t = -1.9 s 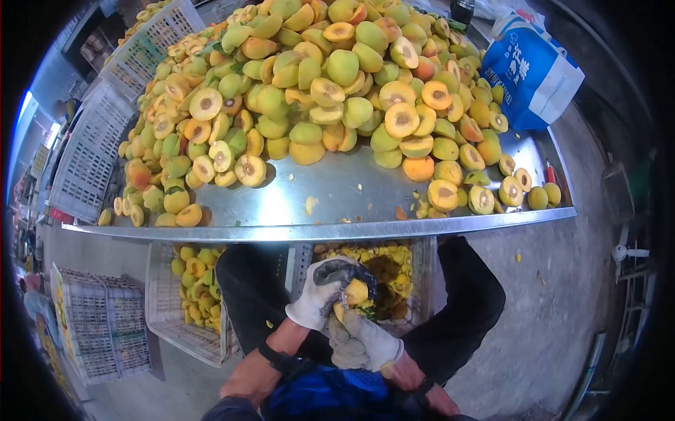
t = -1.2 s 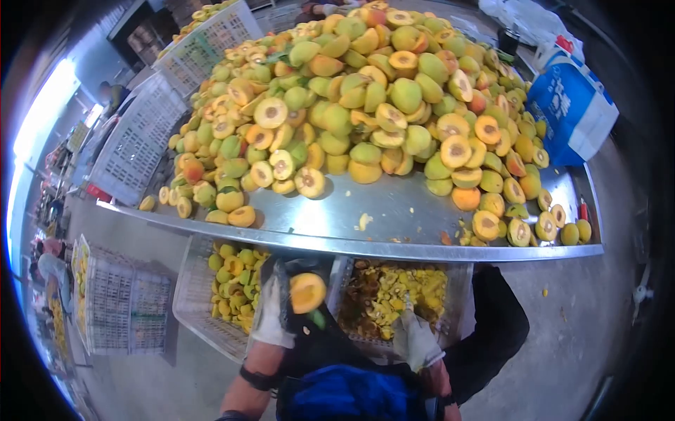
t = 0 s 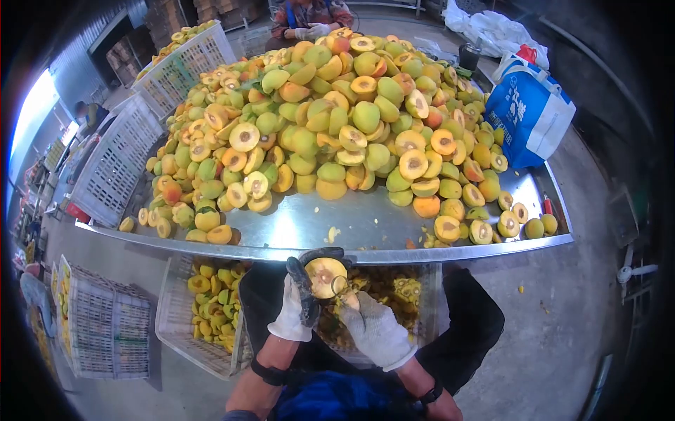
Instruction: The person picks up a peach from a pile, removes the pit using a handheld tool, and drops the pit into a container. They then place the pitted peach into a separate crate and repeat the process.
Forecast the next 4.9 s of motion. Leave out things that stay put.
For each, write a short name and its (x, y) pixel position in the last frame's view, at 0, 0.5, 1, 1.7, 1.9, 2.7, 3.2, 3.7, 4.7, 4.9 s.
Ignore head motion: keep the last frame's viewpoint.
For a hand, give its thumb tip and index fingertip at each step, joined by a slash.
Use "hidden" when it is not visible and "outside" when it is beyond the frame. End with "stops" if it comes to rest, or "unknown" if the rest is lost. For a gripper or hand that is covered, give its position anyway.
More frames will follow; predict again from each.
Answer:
metal loop pitting tool: (346, 294) (349, 292) (353, 299) (355, 301) (356, 300) (354, 306) (349, 314) (344, 316) (363, 311) (360, 314)
pale yellow peach half: (325, 277) (341, 282) (345, 289) (348, 287) (352, 283) (349, 284) (352, 292) (358, 298) hidden hidden
left hand: (287, 260)/(326, 252) (318, 266)/(345, 262) (334, 275)/(345, 273) (344, 263)/(359, 269) (342, 284)/(356, 264) (362, 291)/(366, 274) (365, 299)/(369, 285) (351, 294)/(366, 283) (211, 233)/(201, 222) (237, 239)/(223, 224)
right hand: (343, 321)/(346, 308) (346, 309)/(355, 304) (350, 313)/(352, 306) (352, 313)/(352, 307) (351, 312)/(350, 310) (350, 316)/(341, 334) (351, 319)/(344, 341) (351, 324)/(341, 339) (362, 318)/(358, 330) (359, 324)/(358, 336)

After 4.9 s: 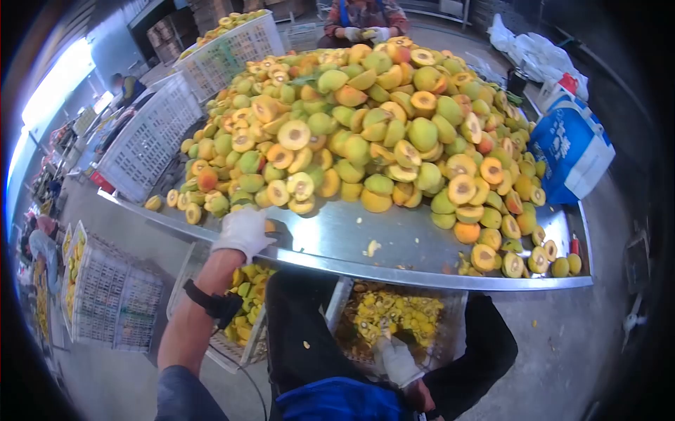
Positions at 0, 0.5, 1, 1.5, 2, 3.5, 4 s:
metal loop pitting tool: (385, 329) (387, 328) (390, 314) (376, 327) (376, 334) (369, 348) hidden
orange peach half: (267, 226) (272, 224) (368, 320) (368, 315) (379, 322) (373, 326) hidden
left hand: (274, 240)/(260, 221) (274, 235)/(268, 216) (355, 322)/(358, 301) (350, 299)/(368, 296) (377, 312)/(379, 315) (382, 334)/(387, 324) (375, 340)/(383, 323)
right hand: (383, 340)/(378, 351) (384, 339)/(374, 345) (372, 330)/(371, 325) (370, 344)/(373, 334) (371, 344)/(373, 339) (364, 355)/(357, 366) (351, 368)/(350, 363)

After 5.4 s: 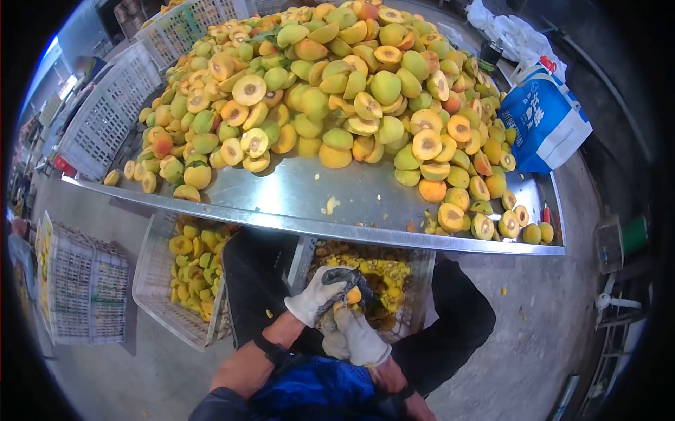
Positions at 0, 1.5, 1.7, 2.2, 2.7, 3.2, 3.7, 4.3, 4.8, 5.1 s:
metal loop pitting tool: (340, 304) (365, 280) (363, 284) (373, 291) (375, 290) (348, 289) (343, 297) (344, 301) (337, 296) (339, 303)
yellow peach half: (187, 194) (187, 194) (187, 194) (202, 177) (333, 275) (340, 281) (334, 289) (338, 290) (339, 277) (317, 267)
left hand: (349, 288)/(360, 279) (170, 245)/(163, 234) (174, 207)/(161, 189) (214, 185)/(194, 155) (316, 259)/(329, 253) (325, 263)/(341, 261) (342, 269)/(343, 273) (349, 276)/(357, 279) (321, 254)/(340, 259) (297, 245)/(326, 243)
right hand: (342, 314)/(330, 324) (362, 287)/(353, 299) (358, 292)/(351, 302) (369, 306)/(359, 310) (362, 307)/(359, 304) (345, 302)/(355, 298) (338, 308)/(346, 304) (337, 311)/(337, 308) (332, 310)/(331, 306) (347, 320)/(350, 317)

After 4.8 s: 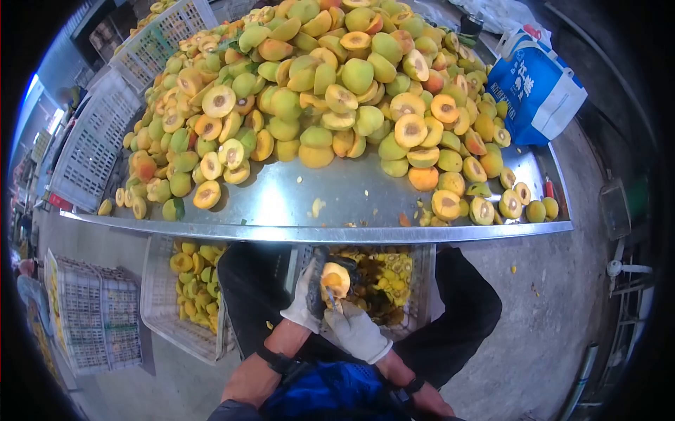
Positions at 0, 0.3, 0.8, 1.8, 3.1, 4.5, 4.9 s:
metal loop pitting tool: (333, 301) (337, 308) (376, 285) (328, 275) (351, 306) (321, 280) (332, 290)
yellow peach half: (335, 280) (311, 272) hidden hidden hidden hidden hidden
yellow-green peach half: (207, 195) (207, 195) (207, 195) (322, 254) (304, 270) hidden hidden
pale yellow-green peach half: (231, 154) (231, 154) (231, 154) (231, 154) (231, 154) (306, 267) (328, 275)
left hand: (313, 259)/(334, 261) (286, 253)/(316, 248) (185, 217)/(170, 198) (311, 261)/(317, 243) (267, 253)/(301, 248) (288, 268)/(306, 247) (311, 261)/(314, 249)
right hand: (329, 316)/(329, 311) (346, 325)/(350, 321) (373, 296)/(378, 294) (326, 292)/(329, 284) (353, 308)/(345, 328) (321, 299)/(329, 292) (323, 312)/(330, 301)

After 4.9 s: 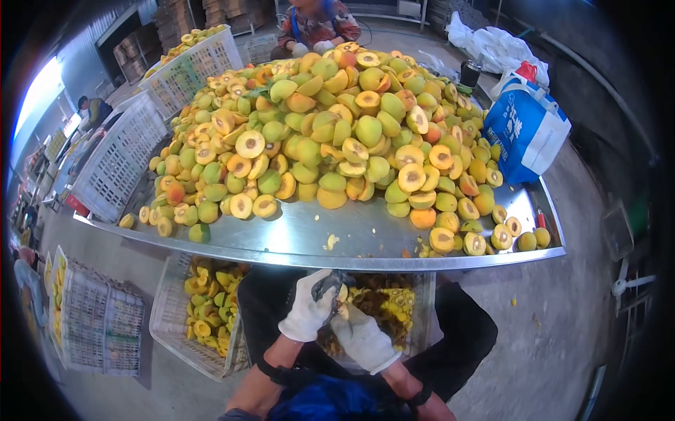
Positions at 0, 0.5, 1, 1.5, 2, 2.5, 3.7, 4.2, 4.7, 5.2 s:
metal loop pitting tool: (343, 308) (340, 318) (371, 307) (365, 315) (342, 297) (352, 290) (357, 306) (377, 308) (354, 301) (334, 286)
yellow peach half: (265, 206) (265, 206) (265, 206) (274, 211) (322, 268) (342, 278) (354, 288) hidden hidden hidden
pale yellow peach half: (242, 205) (242, 205) (242, 205) (242, 205) (242, 205) (242, 205) (242, 205) (242, 205) (267, 227) (329, 274)
left hand: (327, 281)/(330, 272) (347, 289)/(354, 286) (264, 283)/(258, 265) (278, 213)/(267, 195) (301, 260)/(303, 246) (324, 261)/(340, 259) (339, 279)/(350, 279) (218, 242)/(210, 220) (269, 228)/(260, 196) (313, 265)/(318, 253)
right hand: (334, 327)/(340, 318) (341, 325)/(330, 339) (371, 318)/(365, 325) (361, 324)/(359, 330) (338, 310)/(343, 308) (348, 301)/(353, 299) (352, 323)/(344, 328) (376, 317)/(378, 319) (348, 313)/(347, 311) (333, 302)/(337, 296)

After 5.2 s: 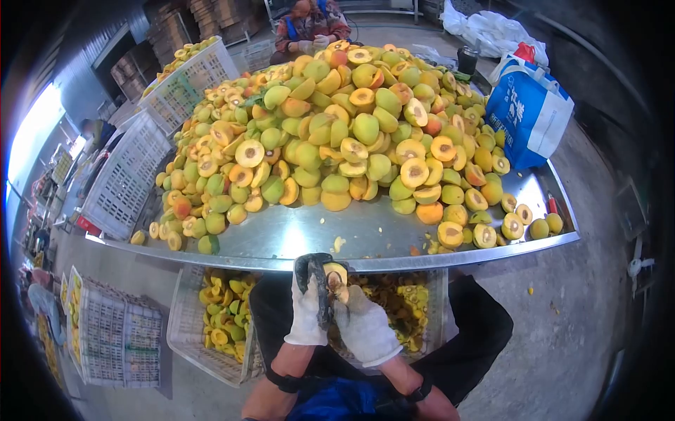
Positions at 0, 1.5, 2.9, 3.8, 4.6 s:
metal loop pitting tool: (340, 289) (350, 296) (354, 305) (401, 309) (384, 315)
pale yellow peach half: (334, 278) (341, 282) (353, 286) (244, 277) hidden
left hand: (317, 270)/(322, 257) (328, 275)/(340, 267) (347, 287)/(357, 272) (254, 280)/(249, 256) (264, 188)/(250, 170)
right hand: (340, 305)/(344, 300) (349, 310)/(350, 300) (347, 321)/(346, 312) (393, 319)/(395, 318) (380, 336)/(377, 323)

